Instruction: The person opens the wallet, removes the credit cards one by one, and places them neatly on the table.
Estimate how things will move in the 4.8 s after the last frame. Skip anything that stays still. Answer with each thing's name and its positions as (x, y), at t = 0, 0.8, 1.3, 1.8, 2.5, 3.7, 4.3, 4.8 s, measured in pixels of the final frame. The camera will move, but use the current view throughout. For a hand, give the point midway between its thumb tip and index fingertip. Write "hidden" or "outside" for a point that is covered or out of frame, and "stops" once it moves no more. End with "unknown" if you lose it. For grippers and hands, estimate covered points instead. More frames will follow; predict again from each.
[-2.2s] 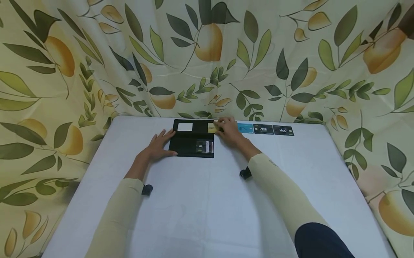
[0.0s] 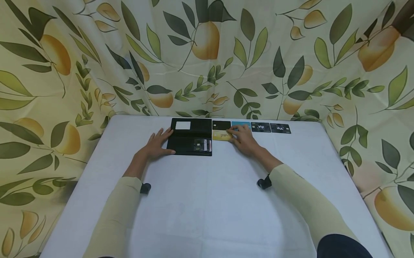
right hand: (235, 134) (234, 136) (234, 135) (232, 136) (214, 142) (203, 144) (203, 144) (206, 144)

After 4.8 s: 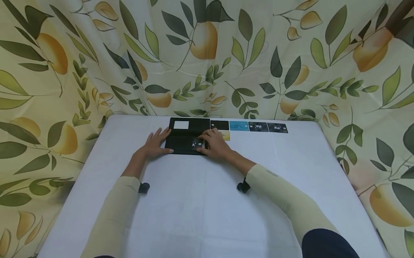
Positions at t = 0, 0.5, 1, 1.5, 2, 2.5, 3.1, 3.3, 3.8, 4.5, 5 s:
black VIP card: (200, 143) (200, 144) (201, 144) (203, 144) (210, 143) (220, 140) (231, 137) (234, 137) (240, 136) stops
right hand: (205, 143) (202, 144) (205, 144) (211, 144) (219, 143) (229, 139) (241, 135) (244, 135) (249, 135) stops

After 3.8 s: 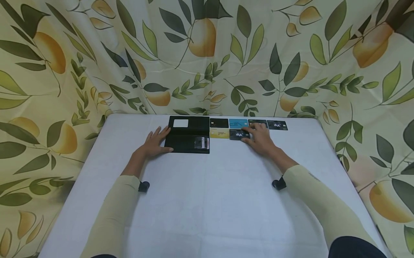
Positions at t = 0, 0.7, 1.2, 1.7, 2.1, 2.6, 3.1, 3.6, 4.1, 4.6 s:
right hand: (249, 133) (249, 135) (249, 134) (249, 134) (249, 134) (249, 133) (249, 133) (234, 136) (217, 140) (204, 141)

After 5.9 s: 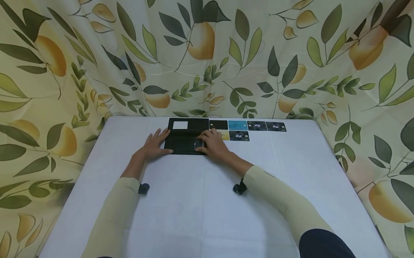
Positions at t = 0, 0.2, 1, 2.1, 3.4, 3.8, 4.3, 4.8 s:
black VIP card: (200, 144) (201, 144) (202, 144) (205, 143) (237, 135) (245, 135) (253, 135) (257, 136)
right hand: (204, 143) (206, 143) (206, 144) (213, 143) (245, 134) (253, 134) (260, 134) (266, 135)

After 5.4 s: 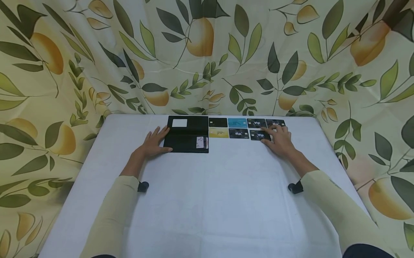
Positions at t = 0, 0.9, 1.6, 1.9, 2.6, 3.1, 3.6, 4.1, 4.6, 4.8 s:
right hand: (269, 134) (268, 133) (268, 133) (266, 132) (245, 135) (229, 136) (212, 140) (207, 142) stops

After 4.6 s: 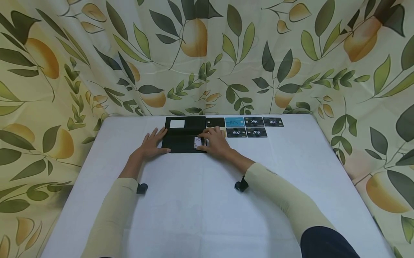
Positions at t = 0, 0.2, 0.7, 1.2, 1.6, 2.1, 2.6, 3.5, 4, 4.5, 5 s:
pale pink card: (199, 143) (198, 143) (200, 143) (200, 142) (200, 142) (203, 142) (207, 142) (226, 136) (239, 134) (250, 132) (261, 132)
right hand: (205, 141) (205, 141) (208, 142) (205, 141) (205, 141) (210, 141) (216, 141) (236, 135) (249, 132) (260, 131) (272, 130)

